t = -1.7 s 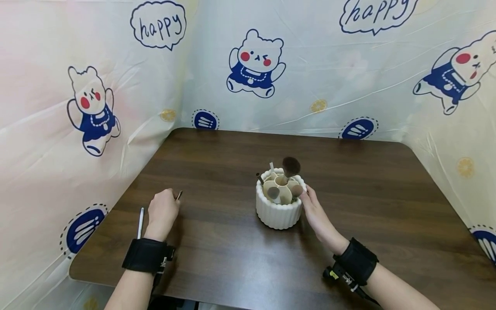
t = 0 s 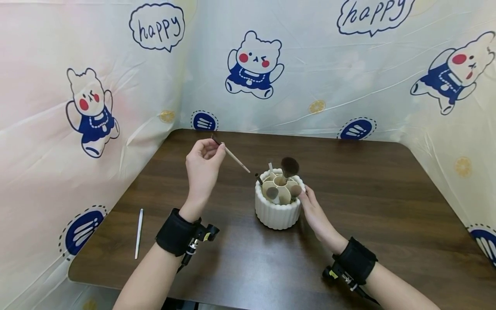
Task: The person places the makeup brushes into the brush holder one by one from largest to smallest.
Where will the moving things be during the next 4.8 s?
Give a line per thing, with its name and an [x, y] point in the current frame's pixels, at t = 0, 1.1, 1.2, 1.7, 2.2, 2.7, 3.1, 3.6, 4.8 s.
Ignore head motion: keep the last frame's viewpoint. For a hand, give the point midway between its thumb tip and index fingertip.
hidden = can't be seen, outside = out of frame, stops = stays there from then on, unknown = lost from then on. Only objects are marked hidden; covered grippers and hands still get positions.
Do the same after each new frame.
beige makeup brush with dark tip: [232, 155] [260, 169] [260, 170] [262, 171] [264, 173] [263, 175] [262, 178] stops
left hand: [214, 145] [252, 166] [253, 167] [257, 174] [258, 176] [258, 176] [257, 172] [220, 158] [138, 207]

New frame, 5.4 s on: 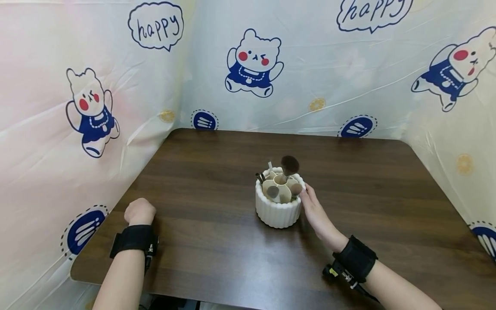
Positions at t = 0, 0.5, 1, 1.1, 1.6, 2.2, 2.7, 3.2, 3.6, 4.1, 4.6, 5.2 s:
thin pale lavender makeup brush: hidden hidden hidden [153, 187] [191, 172] [245, 163] [261, 177] [265, 180] [264, 182] [264, 184] [266, 186] hidden
left hand: [137, 210] [136, 211] [143, 197] [146, 190] [184, 152] [238, 149] [255, 168] [263, 181] [260, 183] [260, 186] [261, 189] unknown

